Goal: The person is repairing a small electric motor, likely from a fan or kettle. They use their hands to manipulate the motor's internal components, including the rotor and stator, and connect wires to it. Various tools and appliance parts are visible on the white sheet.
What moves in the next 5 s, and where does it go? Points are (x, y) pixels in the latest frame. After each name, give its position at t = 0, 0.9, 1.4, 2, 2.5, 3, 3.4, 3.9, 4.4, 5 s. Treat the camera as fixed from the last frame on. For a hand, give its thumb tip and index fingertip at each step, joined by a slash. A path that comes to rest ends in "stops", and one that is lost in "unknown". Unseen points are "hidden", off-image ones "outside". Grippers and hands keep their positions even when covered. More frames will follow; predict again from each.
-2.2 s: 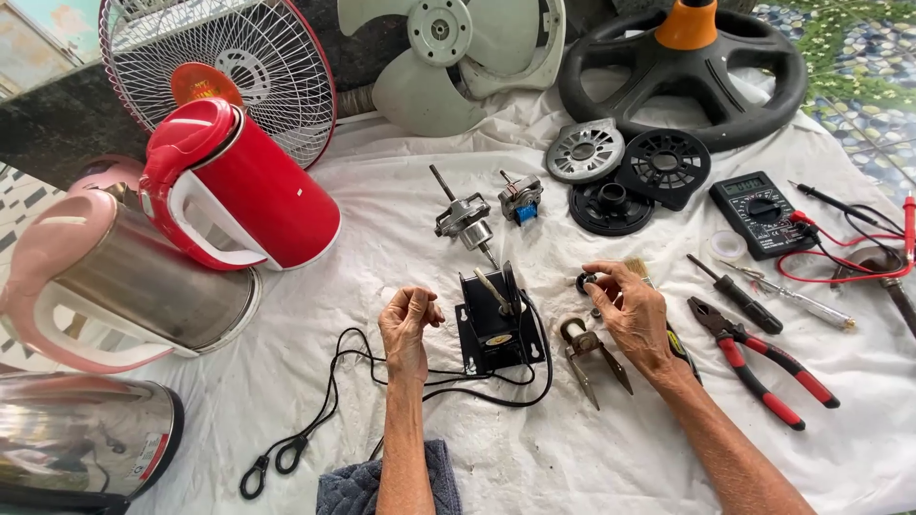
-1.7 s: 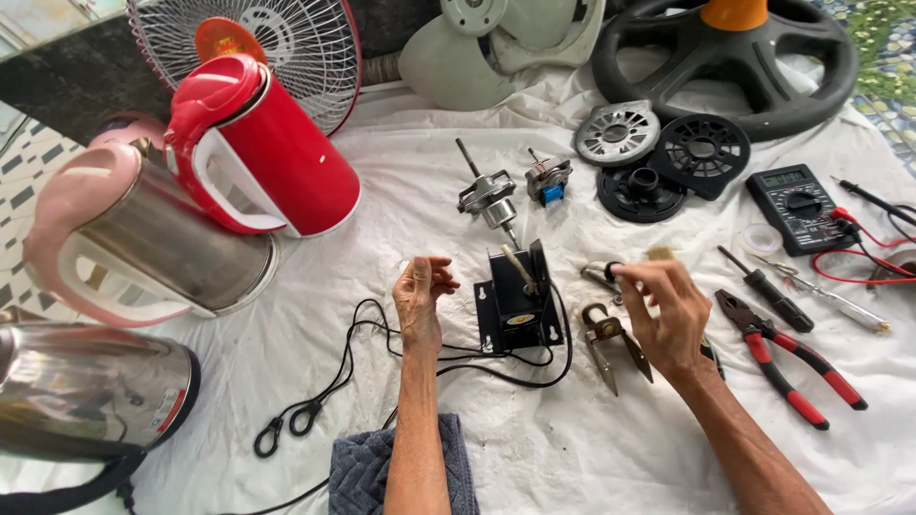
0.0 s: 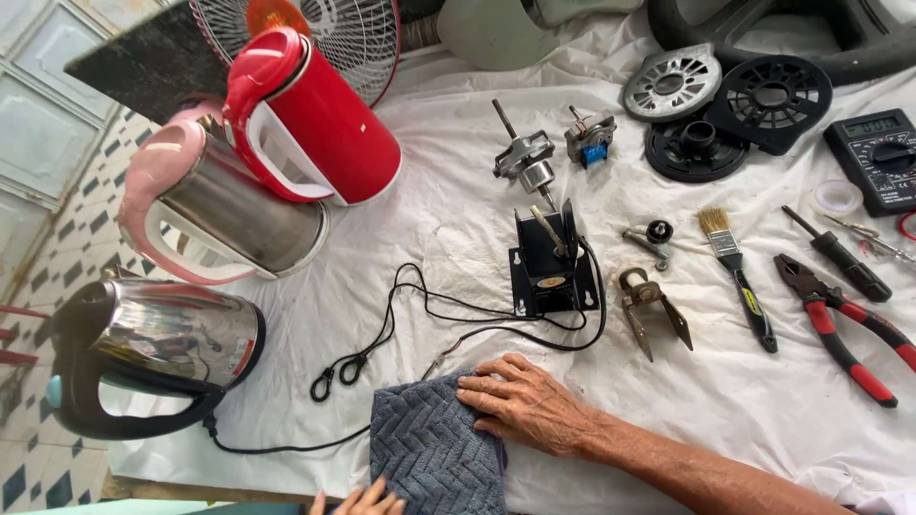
blue-gray quilted cloth: (437, 451) (441, 450) (445, 448) (447, 439) (416, 394) (444, 394) (464, 394) stops
steel bolt: (643, 243) (643, 243) (643, 243) (643, 243) (643, 243) (643, 243) (643, 243) (643, 243) (638, 233) (640, 198)
left hand: (397, 507)/(399, 487) (398, 432)/(379, 446) (465, 493)/(426, 421) (423, 317)/(424, 305) (493, 234)/(504, 224) (537, 286)/(534, 224) (547, 291)/(537, 228) (548, 288)/(537, 229) (548, 288)/(536, 229) (548, 286)/(531, 220)
right hand: (472, 426)/(457, 395) (474, 422)/(459, 392) (476, 420)/(460, 391) (477, 427)/(462, 401) (486, 421)/(472, 400) (493, 406)/(490, 392) (654, 221)/(652, 215) (660, 224)/(667, 216) (637, 239)/(645, 231) (637, 214)/(630, 197)

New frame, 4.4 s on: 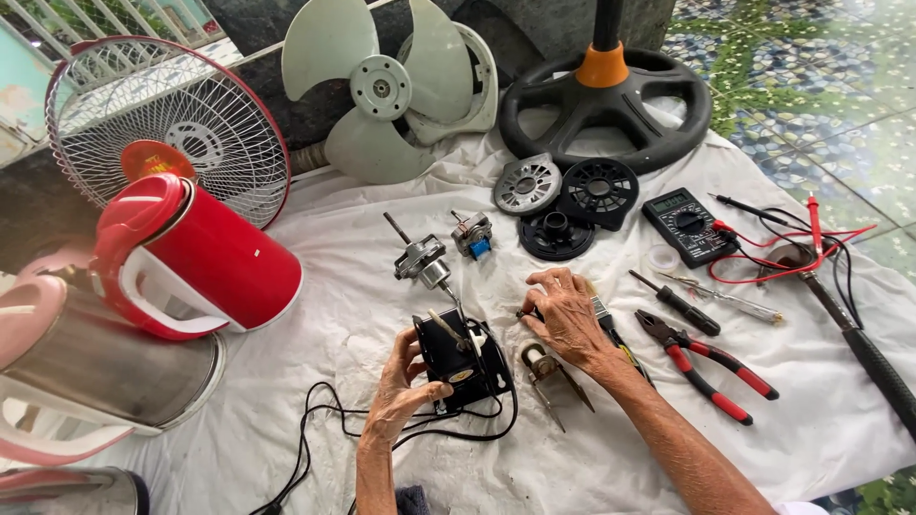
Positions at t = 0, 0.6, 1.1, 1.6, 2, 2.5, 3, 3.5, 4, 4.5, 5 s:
steel bolt: (525, 313) (510, 292) (424, 406) (405, 365) (402, 361) (400, 362) (407, 355) (410, 353) stops
forked metal bracket with white collar: (550, 376) (550, 376) (550, 376) (550, 376) (549, 378) (540, 370) (440, 279) (432, 269) (433, 295) stops
left hand: (453, 385)/(434, 328) (452, 383)/(428, 321) (419, 409)/(422, 403) (383, 367)/(387, 358) (385, 363)/(387, 356) (384, 363)/(385, 356) (386, 358)/(389, 349) (385, 358)/(389, 349) (389, 356)/(392, 348) (381, 360)/(383, 353) (384, 357)/(385, 350)
right hand: (524, 320)/(529, 311) (508, 308)/(501, 293) (438, 416)/(428, 411) (554, 333)/(554, 333) (536, 373)/(534, 363) (544, 370)/(539, 356) (433, 289)/(435, 271) (422, 276)/(425, 261) (420, 302)/(419, 288) (426, 299)/(424, 285) (425, 296)/(424, 284)

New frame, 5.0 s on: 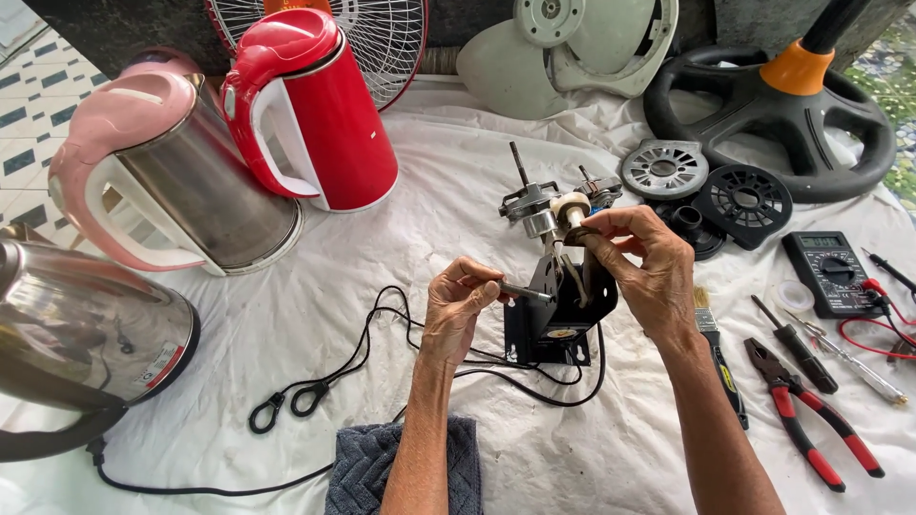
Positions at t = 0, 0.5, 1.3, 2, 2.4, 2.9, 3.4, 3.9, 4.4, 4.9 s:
steel bolt: (524, 292) (528, 288) (537, 287) (528, 287) (554, 289) (550, 286) (528, 286) (495, 266) stops
forked metal bracket with white collar: (574, 243) (574, 244) (593, 236) (606, 237) (603, 252) (590, 257) (552, 254) (556, 253) (598, 227) (697, 184)
black fan wall mount with cord: (554, 320) (554, 320) (554, 320) (561, 316) (566, 321) (572, 317) (560, 320) stops
left hand: (498, 282)/(496, 276) (503, 286)/(497, 278) (509, 282)/(501, 273) (505, 281)/(498, 276) (532, 292)/(521, 289) (529, 286)/(524, 278) (501, 280)/(500, 278) (468, 266)/(470, 266) stops
right hand: (584, 234)/(588, 222) (584, 234)/(588, 221) (603, 249)/(600, 220) (596, 319)/(602, 243) (606, 320)/(596, 253) (628, 294)/(601, 248) (578, 262)/(572, 254) (557, 259)/(566, 243) (593, 221)/(610, 197) (679, 182)/(708, 138)

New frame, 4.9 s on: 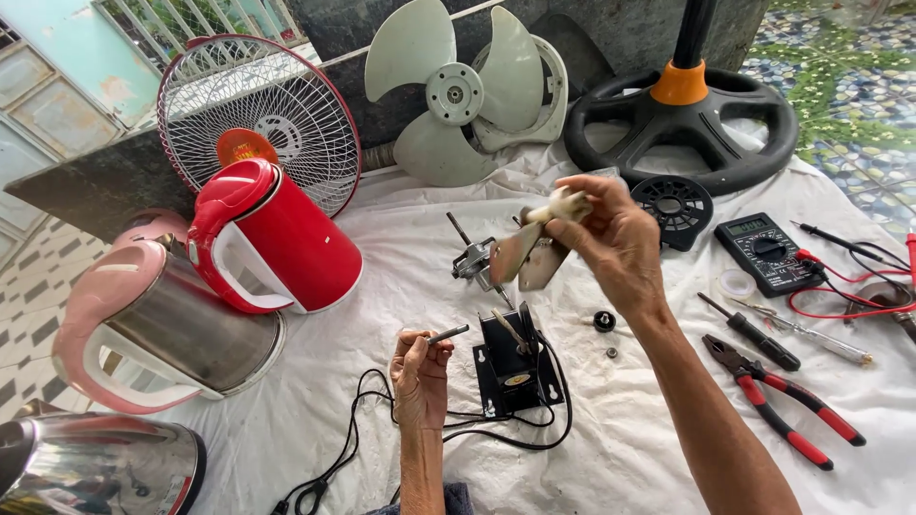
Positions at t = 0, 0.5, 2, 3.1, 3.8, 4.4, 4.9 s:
forked metal bracket with white collar: (537, 240) (501, 283) (501, 309) (510, 303) (512, 322) (517, 303) (514, 304)
right hand: (545, 233)/(554, 194) (486, 293)/(484, 246) (507, 316)/(492, 269) (505, 302)/(501, 277) (525, 327)/(503, 284) (503, 312)/(523, 267) (497, 306)/(532, 269)

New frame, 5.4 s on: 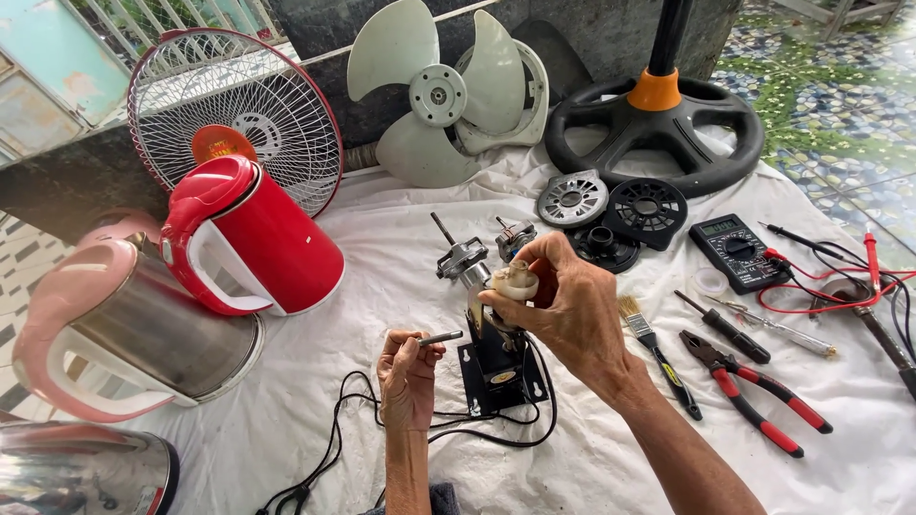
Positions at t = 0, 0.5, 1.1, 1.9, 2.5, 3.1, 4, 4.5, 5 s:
steel bolt: (439, 338) (447, 349) (453, 352) (471, 383) (436, 356) (430, 345) (432, 341) (434, 339) (448, 339)
forked metal bracket with white collar: (502, 303) (492, 316) (493, 314) (483, 283) (490, 283) (489, 296) stops
left hand: (413, 342)/(414, 341) (425, 347)/(423, 345) (427, 347)/(431, 341) (450, 358)/(455, 355) (407, 344)/(411, 340) (407, 341)/(409, 334) (412, 343)/(411, 337) (418, 341)/(420, 333) (437, 342)/(433, 338)
right hand: (480, 299)/(519, 270) (467, 326)/(500, 288) (477, 315)/(483, 286) (470, 261)/(475, 270) (479, 257)/(474, 254) (473, 267)/(478, 265) (470, 274)/(476, 269) (473, 270)/(478, 270) (480, 268)/(474, 272)

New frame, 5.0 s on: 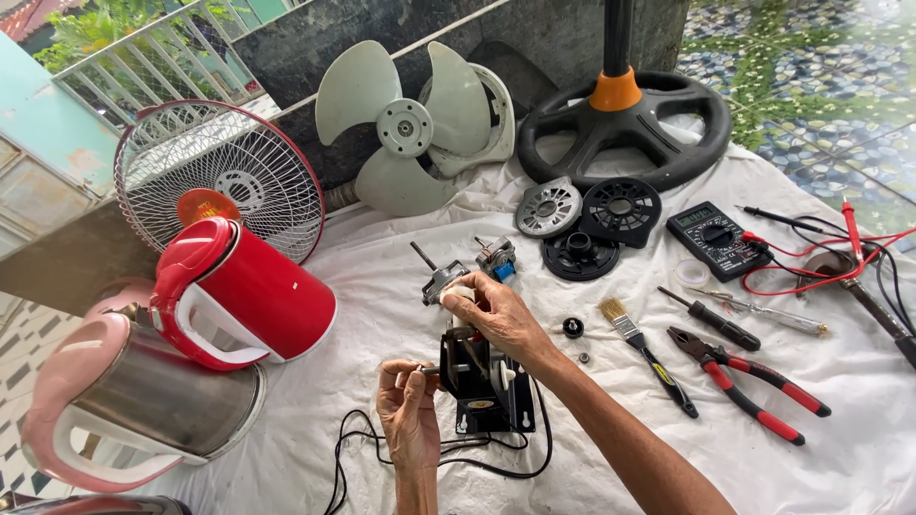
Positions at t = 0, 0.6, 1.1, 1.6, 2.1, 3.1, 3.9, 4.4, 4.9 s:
right hand: (448, 298)/(447, 301) (479, 303)/(463, 290) (477, 413)/(479, 319) (484, 405)/(482, 321) stops

